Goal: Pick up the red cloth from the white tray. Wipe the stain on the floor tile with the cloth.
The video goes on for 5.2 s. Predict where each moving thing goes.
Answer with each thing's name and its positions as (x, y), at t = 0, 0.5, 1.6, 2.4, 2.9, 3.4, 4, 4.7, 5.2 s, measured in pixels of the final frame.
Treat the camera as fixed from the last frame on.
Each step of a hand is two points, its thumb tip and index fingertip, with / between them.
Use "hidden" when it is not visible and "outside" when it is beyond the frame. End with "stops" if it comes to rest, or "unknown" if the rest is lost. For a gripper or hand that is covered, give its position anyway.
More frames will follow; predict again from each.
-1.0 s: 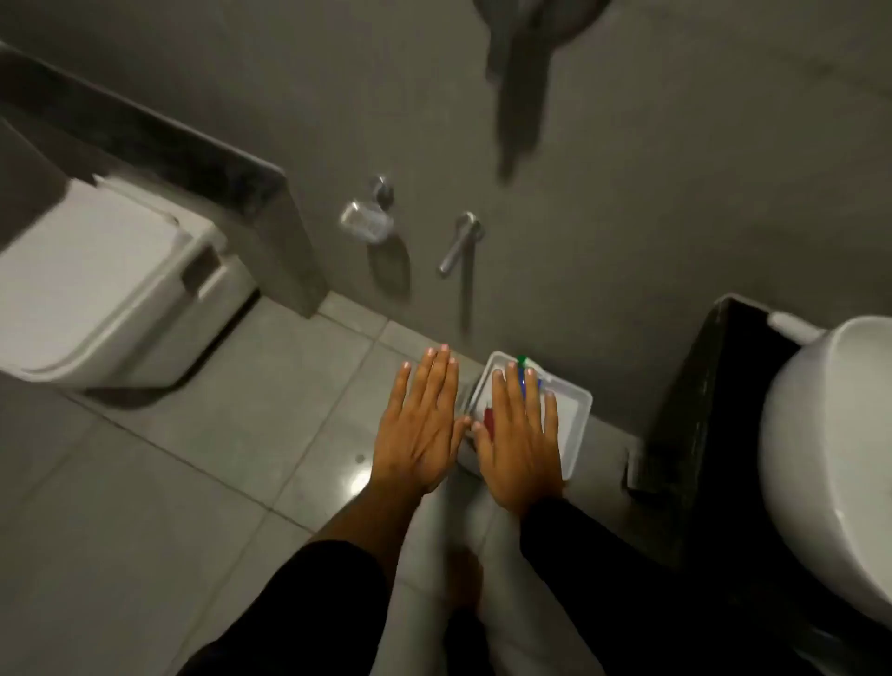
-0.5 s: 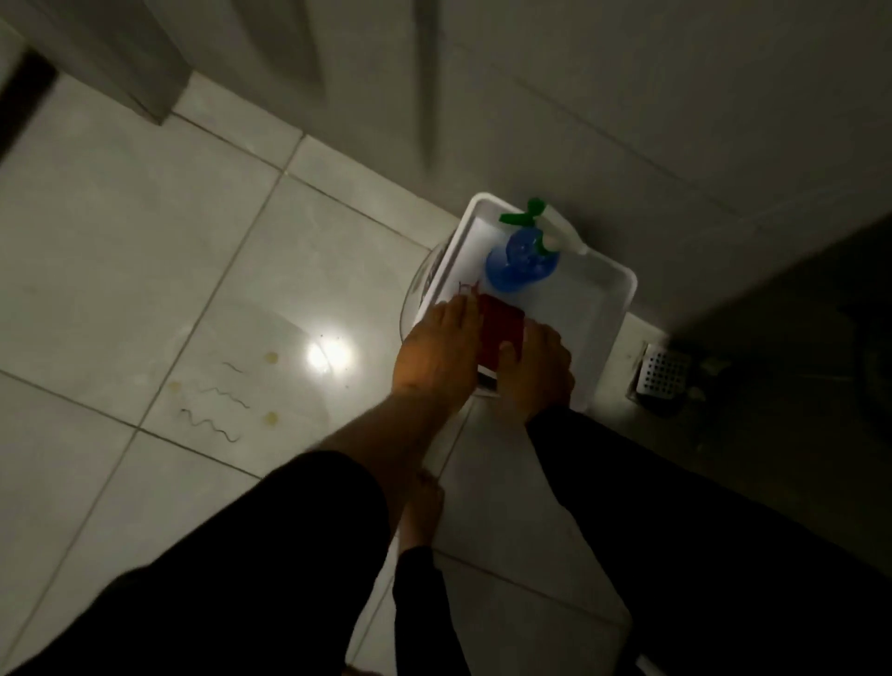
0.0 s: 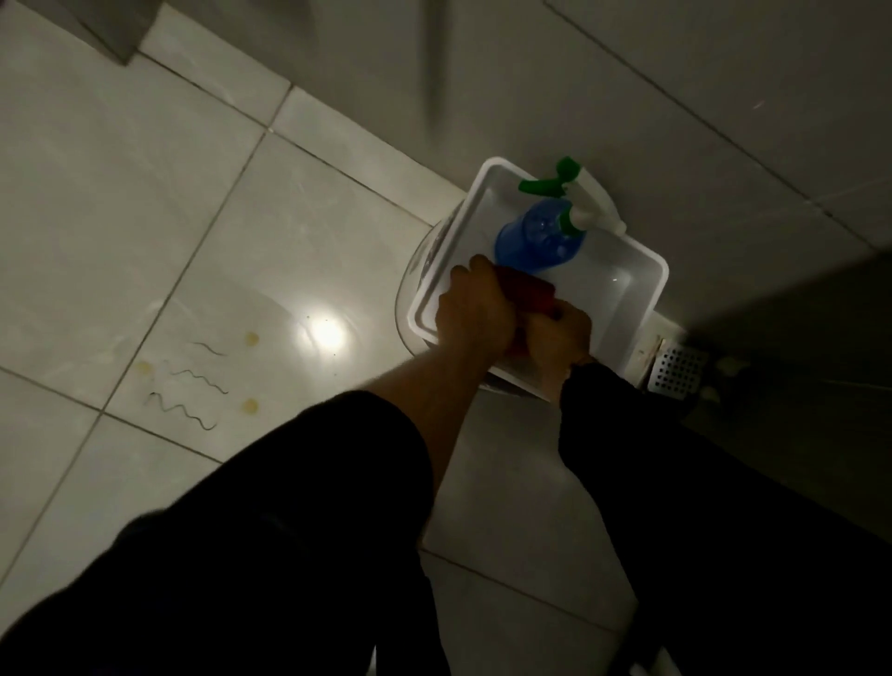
red cloth: (521, 304) (43, 550) (69, 470) (165, 453) (148, 381) (122, 419) (65, 424) (143, 492) (108, 483)
left hand: (510, 289)/(489, 274) (273, 434)/(263, 374) (148, 467)/(105, 457) stops
right hand: (517, 313)/(516, 306) (270, 428)/(264, 412) (175, 436)/(149, 402) (260, 421)/(254, 388) (218, 348)/(219, 309) (216, 381)/(199, 345) (131, 389)/(114, 353) (258, 458)/(226, 430) (211, 452)/(190, 429)

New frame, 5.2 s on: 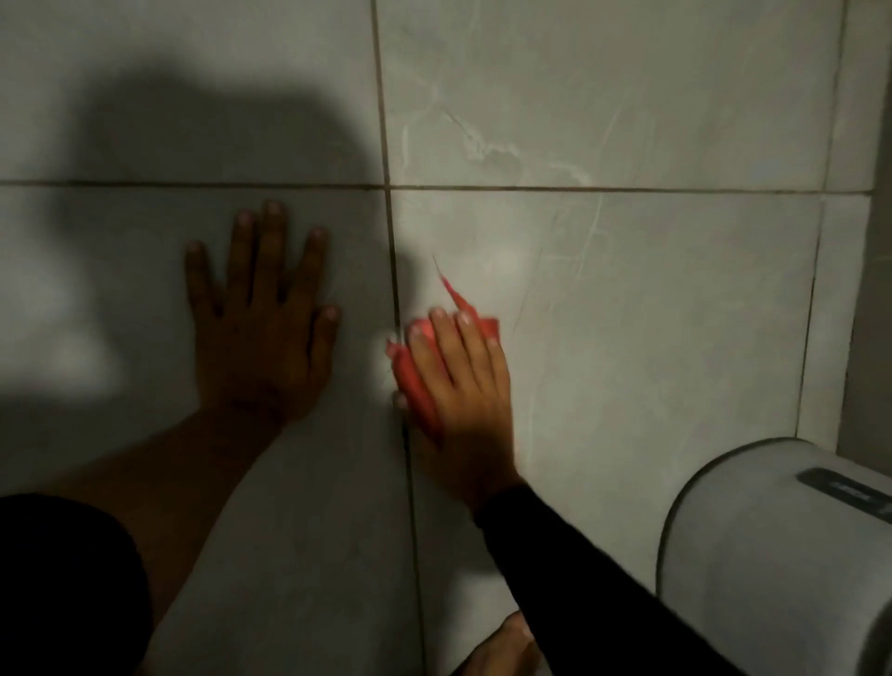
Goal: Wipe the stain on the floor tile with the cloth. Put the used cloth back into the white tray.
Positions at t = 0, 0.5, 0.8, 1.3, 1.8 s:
red cloth: (442, 369) (463, 376) (588, 432) outside outside
left hand: (326, 303)/(304, 225) (325, 308)/(307, 230) (340, 330)/(315, 255) outside outside
right hand: (411, 386)/(422, 328) (434, 400)/(460, 338) (582, 437)/(584, 402) outside outside

